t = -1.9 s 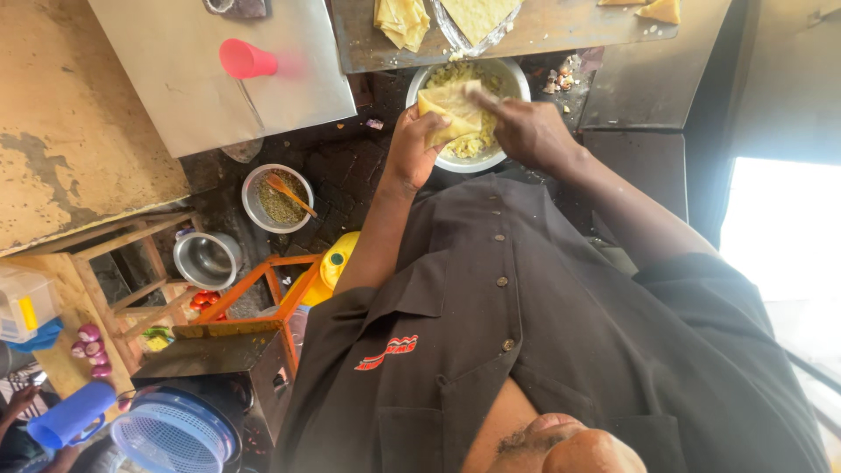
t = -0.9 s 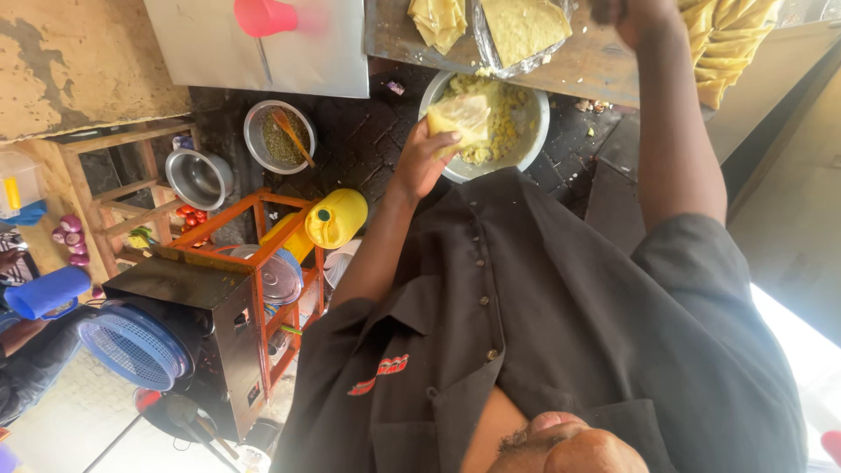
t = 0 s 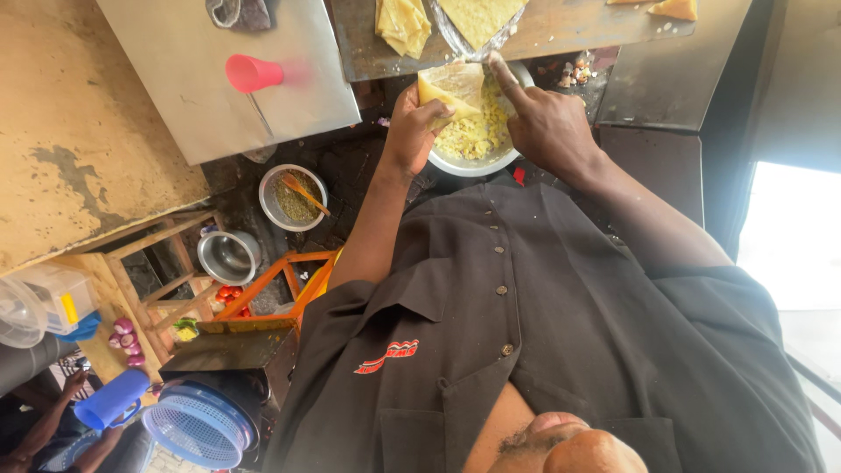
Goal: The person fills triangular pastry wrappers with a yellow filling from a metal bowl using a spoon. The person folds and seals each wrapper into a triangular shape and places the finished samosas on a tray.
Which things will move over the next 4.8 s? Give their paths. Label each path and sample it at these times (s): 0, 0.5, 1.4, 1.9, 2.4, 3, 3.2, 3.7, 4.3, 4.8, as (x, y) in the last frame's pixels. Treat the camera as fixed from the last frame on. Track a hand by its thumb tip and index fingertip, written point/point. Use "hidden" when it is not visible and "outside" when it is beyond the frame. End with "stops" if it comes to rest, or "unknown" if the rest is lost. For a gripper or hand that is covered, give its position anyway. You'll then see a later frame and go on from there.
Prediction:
yellow triangular samosa pastry: (451, 89) (450, 83) (495, 90) (500, 112) (483, 95) (504, 126) (501, 124) (506, 120) (493, 77) (498, 79)
left hand: (450, 105)/(458, 78) (445, 99)/(448, 76) (492, 112)/(495, 63) (509, 124)/(507, 81) (484, 105)/(490, 83) (511, 119)/(520, 111) (508, 120)/(518, 114) (504, 122)/(513, 106) (482, 86)/(497, 71) (496, 99)/(507, 73)
right hand: (515, 118)/(490, 58) (487, 119)/(478, 101) (523, 97)/(540, 69) (504, 95)/(507, 64) (496, 112)/(509, 63) (514, 105)/(508, 59) (516, 99)/(506, 62) (510, 75)/(513, 59) (519, 116)/(542, 55) (535, 87)/(562, 40)

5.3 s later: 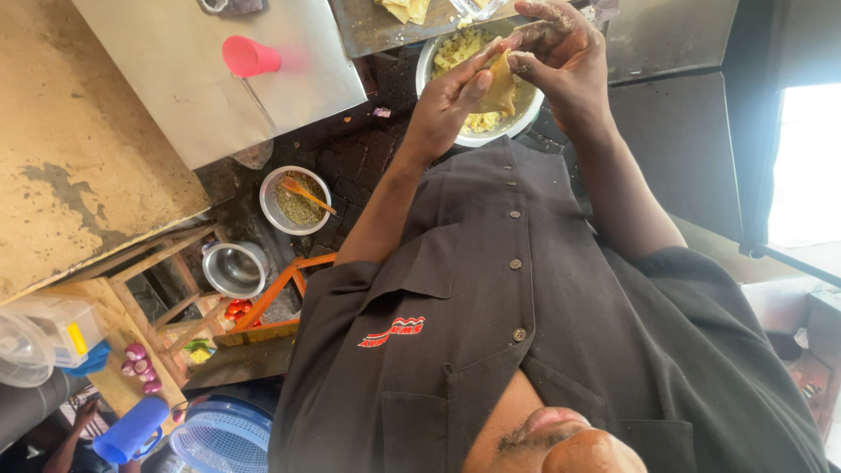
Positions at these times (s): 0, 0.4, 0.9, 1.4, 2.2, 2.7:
yellow triangular samosa pastry: (497, 85) (501, 103) (488, 76) (487, 79) (518, 56) (588, 41)
left hand: (488, 81)/(500, 48) (498, 85)/(504, 62) (460, 57)/(479, 42) (465, 64)/(475, 52) (512, 56)/(511, 46) (572, 29)/(577, 35)
right hand: (510, 61)/(521, 10) (498, 67)/(515, 10) (493, 84)/(516, 20) (482, 95)/(509, 29) (519, 74)/(552, 9) (586, 53)/(615, 14)

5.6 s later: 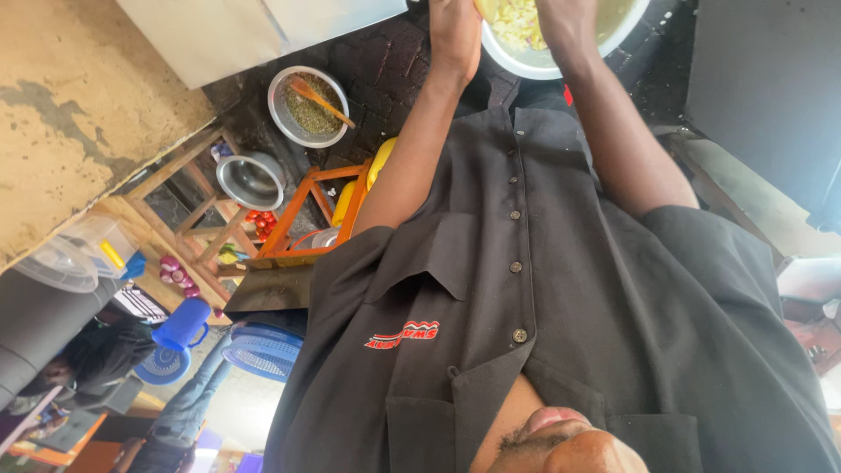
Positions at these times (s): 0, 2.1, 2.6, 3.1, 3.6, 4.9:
yellow triangular samosa pastry: hidden (388, 59) (395, 58) (440, 53) (528, 65) (434, 91)
metal spoon: hidden hidden hidden (567, 29) (544, 74) (537, 68)
left hand: outside (436, 52)/(394, 27) (445, 49)/(410, 28) (468, 54)/(442, 36) (552, 84)/(539, 47) (468, 92)/(448, 73)

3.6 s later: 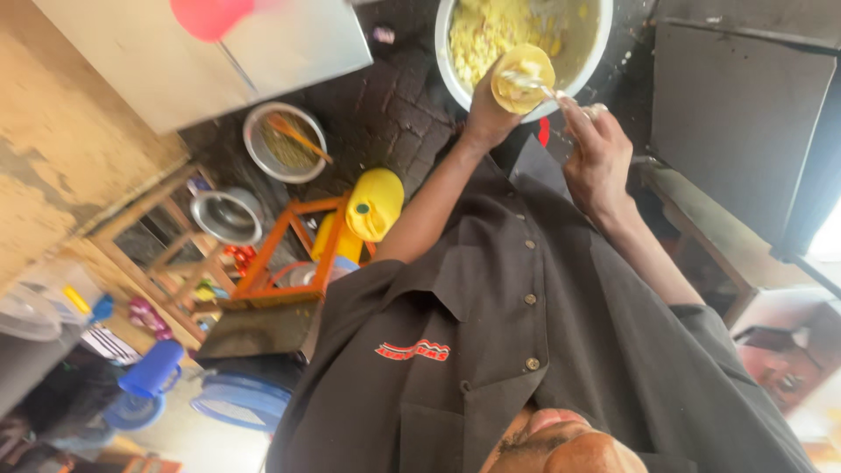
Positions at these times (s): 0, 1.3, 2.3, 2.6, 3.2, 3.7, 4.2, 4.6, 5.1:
yellow triangular samosa pastry: (522, 79) (430, 101) (565, 97) (556, 111) (542, 98) (515, 94) (519, 73) (564, 120) (501, 147)
metal spoon: (541, 88) (522, 84) (595, 116) (584, 123) (629, 119) (558, 55) hidden hidden hidden
left hand: (545, 99)/(532, 62) (464, 103)/(445, 84) (596, 119)/(589, 78) (575, 124)/(580, 90) (558, 107)/(564, 74) (543, 128)/(534, 77) (552, 107)/(536, 58) (571, 144)/(566, 94) (531, 172)/(516, 124)
right hand: (585, 135)/(561, 97) (527, 89)/(514, 95) (657, 185)/(628, 154) (670, 176)/(635, 155) (707, 180)/(674, 154) (579, 81)/(575, 71) (593, 90)/(597, 79) (560, 193)/(551, 189) (513, 185)/(495, 179)

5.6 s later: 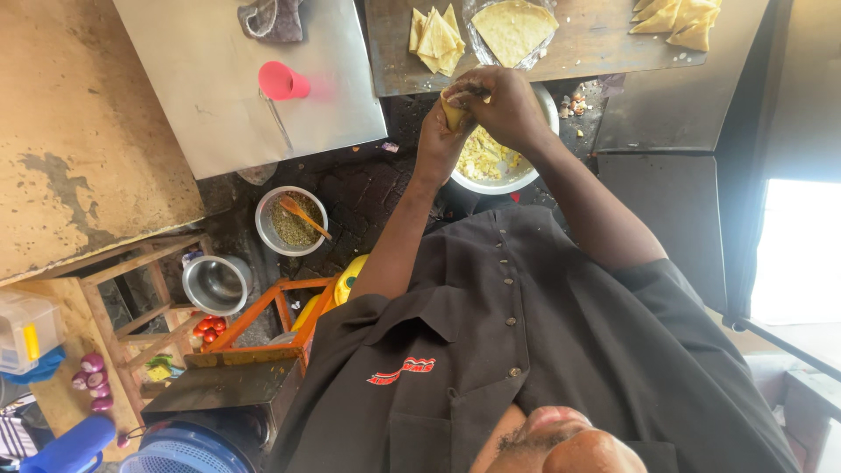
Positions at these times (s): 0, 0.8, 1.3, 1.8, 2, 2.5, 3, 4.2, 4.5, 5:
yellow triangular samosa pastry: (453, 110) (473, 108) (463, 107) (465, 106) (469, 102) (480, 93) (516, 75) (464, 103) (499, 94) (510, 107)
left hand: (480, 116)/(476, 93) (491, 120)/(492, 108) (465, 103)/(472, 92) (466, 103)/(472, 92) (471, 102)/(475, 90) (482, 89)/(490, 77) (530, 79)/(522, 52) (481, 102)/(463, 86) (497, 99)/(501, 75) (506, 115)/(523, 89)
right hand: (460, 98)/(453, 90) (462, 103)/(463, 83) (481, 129)/(481, 109) (492, 121)/(497, 111) (499, 115)/(505, 104) (505, 106)/(514, 94) (546, 85)/(548, 81) outside (557, 112)/(532, 84) (562, 145)/(547, 112)

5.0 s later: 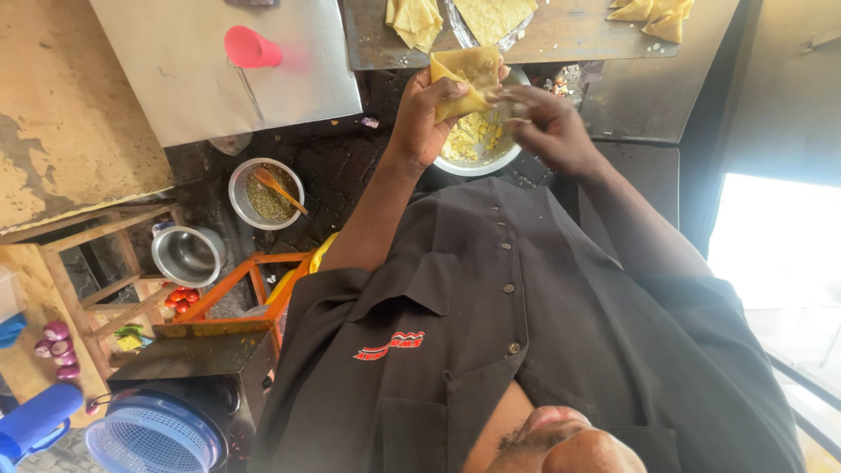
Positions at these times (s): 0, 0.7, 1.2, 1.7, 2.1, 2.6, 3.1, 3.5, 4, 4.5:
yellow triangular samosa pastry: (465, 80) (458, 77) (462, 95) (444, 98) (469, 115) (491, 94) (516, 124) (524, 115) (488, 74) (433, 137)
left hand: (460, 88)/(478, 62) (456, 92)/(463, 64) (460, 105)/(470, 84) (440, 110)/(448, 87) (486, 129)/(486, 83) (492, 107)/(499, 86) (521, 117)/(530, 109) (524, 120)/(529, 107) (496, 92)/(494, 71) (458, 144)/(443, 120)
right hand: (516, 123)/(502, 88) (521, 74)/(491, 34) (505, 127)/(467, 89) (494, 112)/(472, 76) (468, 109)/(465, 79) (509, 117)/(526, 64) (527, 105)/(532, 47) (538, 80)/(550, 44) (528, 100)/(547, 48) (463, 115)/(463, 83)

